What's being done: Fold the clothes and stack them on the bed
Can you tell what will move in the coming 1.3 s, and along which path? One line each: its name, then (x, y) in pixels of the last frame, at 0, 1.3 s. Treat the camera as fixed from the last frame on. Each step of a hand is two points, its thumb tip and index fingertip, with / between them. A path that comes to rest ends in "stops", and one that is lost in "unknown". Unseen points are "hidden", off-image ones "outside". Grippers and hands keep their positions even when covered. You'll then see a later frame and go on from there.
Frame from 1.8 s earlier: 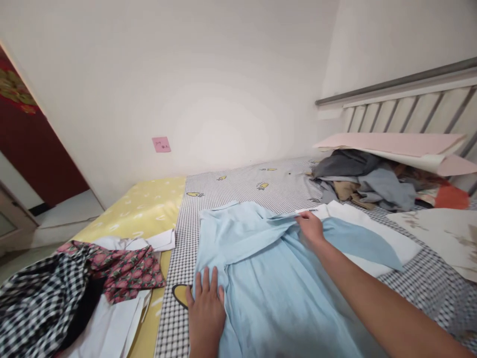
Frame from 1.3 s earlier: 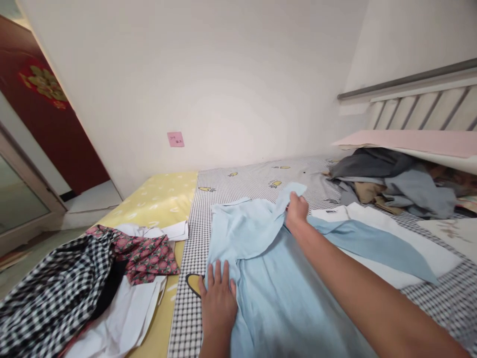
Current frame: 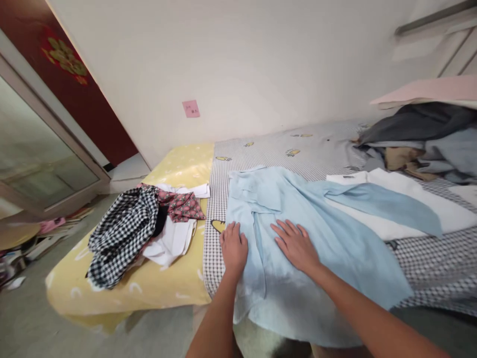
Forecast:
light blue shirt: (291, 229) (300, 246)
left hand: (240, 236)/(239, 225) (237, 319)/(243, 315)
right hand: (277, 238)/(271, 226) (267, 314)/(269, 315)

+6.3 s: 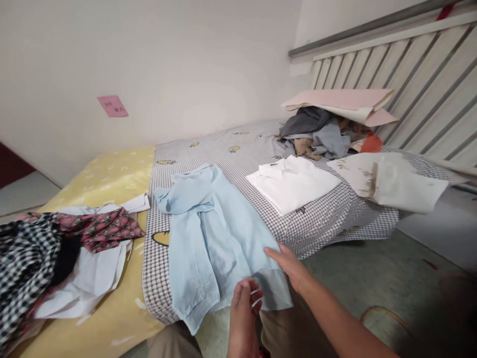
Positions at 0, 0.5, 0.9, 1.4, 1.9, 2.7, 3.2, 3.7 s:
light blue shirt: (220, 234) (224, 235) (222, 239) (225, 238) (219, 240) (219, 245) stops
left hand: (249, 278)/(249, 283) (177, 322)/(175, 322) (190, 305)/(190, 319) (194, 308)/(196, 316) (184, 309)/(196, 302) (198, 304)/(199, 303) (196, 304)/(197, 304) (197, 307)/(200, 311)
right hand: (265, 246)/(264, 245) (271, 264)/(270, 264) (285, 259)/(289, 252) (216, 293)/(218, 281) (222, 286)/(234, 289) (250, 265)/(243, 251) (246, 276)/(239, 279) (273, 249)/(253, 246)

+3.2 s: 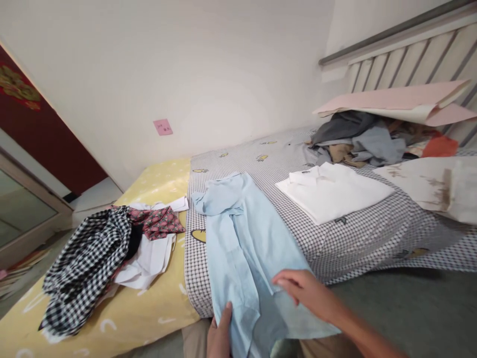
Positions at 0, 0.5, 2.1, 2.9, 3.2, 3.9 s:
light blue shirt: (248, 246) (248, 245) (237, 219) (239, 218) (240, 218) (240, 214)
left hand: (228, 300)/(228, 302) (230, 302)/(231, 309) (223, 237)/(222, 229) (221, 237)/(217, 228) (221, 237)/(217, 228) (235, 216)/(234, 208)
right hand: (279, 279)/(271, 282) (307, 257)/(285, 250) unknown

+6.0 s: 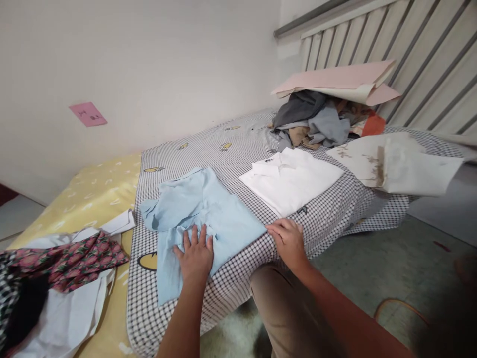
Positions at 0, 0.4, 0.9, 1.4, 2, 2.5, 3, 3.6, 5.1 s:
left hand: (209, 237)/(203, 226) (209, 238)/(204, 227) (208, 241)/(204, 228) (208, 241)/(204, 228) (207, 241)/(201, 229) (151, 225)/(149, 222) (139, 209)/(138, 214) (183, 214)/(190, 209) (154, 269)/(163, 260)
right hand: (270, 227)/(262, 228) (280, 224)/(267, 220) (204, 235)/(200, 224) (204, 235)/(202, 225) (207, 237)/(199, 228) (205, 241)/(200, 231) (204, 241)/(198, 229) (202, 240)/(197, 226) (207, 237)/(205, 226)

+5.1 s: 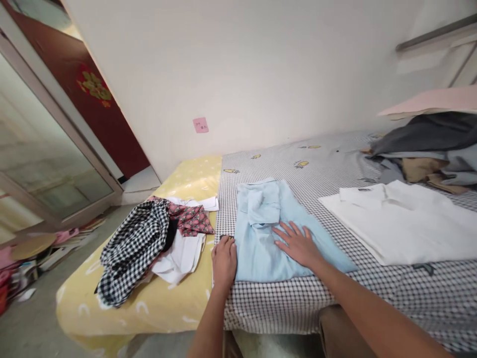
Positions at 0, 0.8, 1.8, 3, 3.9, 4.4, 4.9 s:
light blue shirt: (277, 231) (278, 230) (277, 231) (279, 230) (274, 231) (279, 243) (283, 257)
left hand: (232, 245)/(236, 241) (241, 249)/(241, 254) (235, 249)/(237, 238) (234, 268)/(229, 246) (241, 257)/(248, 243) (233, 259)/(235, 241) (232, 264)/(237, 255)
right hand: (277, 240)/(274, 229) (277, 239)/(274, 228) (277, 238)/(274, 226) (344, 265)/(328, 241) (321, 239)/(313, 221) (340, 255)/(330, 233) (358, 251)/(339, 245)

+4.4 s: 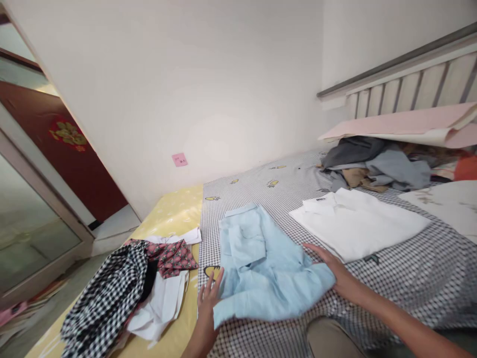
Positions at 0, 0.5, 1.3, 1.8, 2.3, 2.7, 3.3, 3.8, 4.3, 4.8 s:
light blue shirt: (262, 266) (262, 279) (257, 258) (253, 254) (256, 262) (254, 262) (254, 258) (259, 257) stops
left hand: (221, 295)/(221, 274) (215, 299)/(222, 290) (222, 253)/(224, 251) (231, 239)/(231, 228) (252, 260)/(248, 250) (251, 262)/(247, 250) (250, 260)/(245, 249) (251, 261)/(245, 250) (250, 261)/(245, 251) (250, 265)/(245, 256)
right hand: (313, 266)/(302, 247) (317, 259)/(306, 257) (278, 234)/(280, 223) (258, 246)/(254, 235) (262, 242)/(260, 233) (262, 233)/(263, 224) (278, 257)/(277, 245) (292, 279)/(287, 262) (250, 258)/(247, 251) (250, 258)/(248, 250)

